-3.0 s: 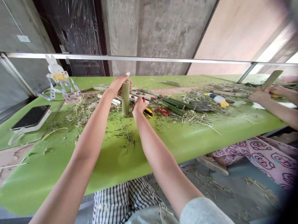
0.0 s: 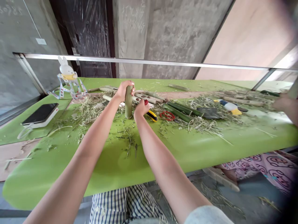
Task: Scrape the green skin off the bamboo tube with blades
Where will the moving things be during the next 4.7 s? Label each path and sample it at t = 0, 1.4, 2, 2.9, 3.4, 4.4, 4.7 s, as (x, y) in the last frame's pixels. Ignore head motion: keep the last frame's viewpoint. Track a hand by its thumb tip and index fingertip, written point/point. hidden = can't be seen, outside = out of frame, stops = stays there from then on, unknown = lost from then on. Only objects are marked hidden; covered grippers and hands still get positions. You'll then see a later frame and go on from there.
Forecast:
left hand: (133, 84)/(132, 86) (131, 85)/(131, 85) (130, 85)/(130, 86) (131, 84)/(130, 86) (130, 84)/(130, 87) (129, 84)/(129, 87) (126, 84)/(127, 86)

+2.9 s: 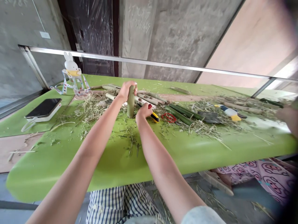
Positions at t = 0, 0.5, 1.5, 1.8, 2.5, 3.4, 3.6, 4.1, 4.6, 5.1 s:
red-handled knife: (149, 107) (150, 105) (144, 102) (149, 104) (145, 106) (147, 103) (148, 104) (144, 102) (148, 103) (147, 102)
right hand: (147, 105)/(146, 105) (147, 103)/(146, 104) (142, 102)/(140, 104) (146, 102)/(144, 103) (144, 102)/(142, 102) stops

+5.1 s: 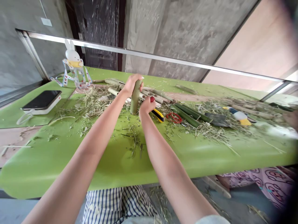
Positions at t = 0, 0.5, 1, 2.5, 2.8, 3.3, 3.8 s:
left hand: (142, 77)/(140, 80) (143, 77)/(141, 80) (142, 78)/(141, 80) (142, 78)/(140, 80) (142, 77)/(140, 80) (142, 76)/(140, 80) (148, 76)/(144, 75)

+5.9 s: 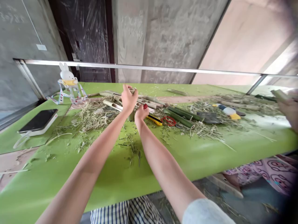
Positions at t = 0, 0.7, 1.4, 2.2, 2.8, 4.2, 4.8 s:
red-handled knife: hidden (147, 108) (147, 106) (148, 104) (147, 105) (140, 105) (144, 106)

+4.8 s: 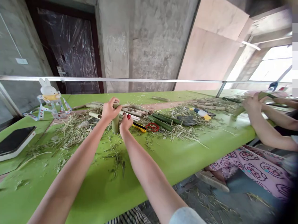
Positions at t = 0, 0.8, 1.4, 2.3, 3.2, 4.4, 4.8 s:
green bamboo tube: (115, 119) (122, 130) (126, 136) (123, 141) (137, 137) (139, 130) (144, 128)
red-handled knife: (129, 117) (146, 114) (138, 117) (87, 139) (108, 135) (126, 121) (132, 116)
left hand: (120, 106)/(119, 103) (129, 116)/(127, 117) (131, 120)/(134, 117) (93, 140)/(92, 127) (106, 139)/(108, 130) (125, 125)/(124, 119) (130, 120)/(129, 113)
right hand: (125, 114)/(125, 117) (144, 107)/(145, 112) (135, 111)/(139, 116) (127, 136)/(121, 137) (129, 142)/(128, 135) (130, 118)/(131, 119) (135, 113)/(138, 117)

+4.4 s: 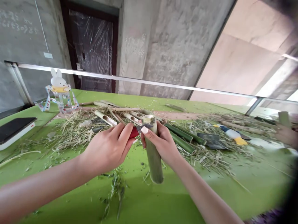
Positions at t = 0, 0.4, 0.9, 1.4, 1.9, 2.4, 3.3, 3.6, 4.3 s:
green bamboo tube: (153, 151) (160, 148) (163, 143) (160, 141) (165, 144) (166, 145) (165, 145) (166, 145) (155, 126)
red-handled knife: (135, 132) (144, 126) (151, 122) (148, 125) (148, 123) (145, 124) (146, 125) (147, 126) (145, 102)
left hand: (133, 139)/(133, 128) (142, 132)/(141, 122) (150, 127)/(149, 118) (148, 130)/(148, 120) (146, 129)/(148, 118) (143, 128)/(145, 121) (143, 130)/(146, 120) (145, 131)/(148, 121) (143, 106)/(143, 99)
right hand: (142, 130)/(143, 130) (151, 124)/(153, 128) (159, 117)/(159, 124) (155, 122)/(154, 120) (154, 123)/(155, 125) (150, 126)/(153, 127) (153, 124)/(156, 126) (153, 123)/(158, 129) (152, 95)/(152, 105)

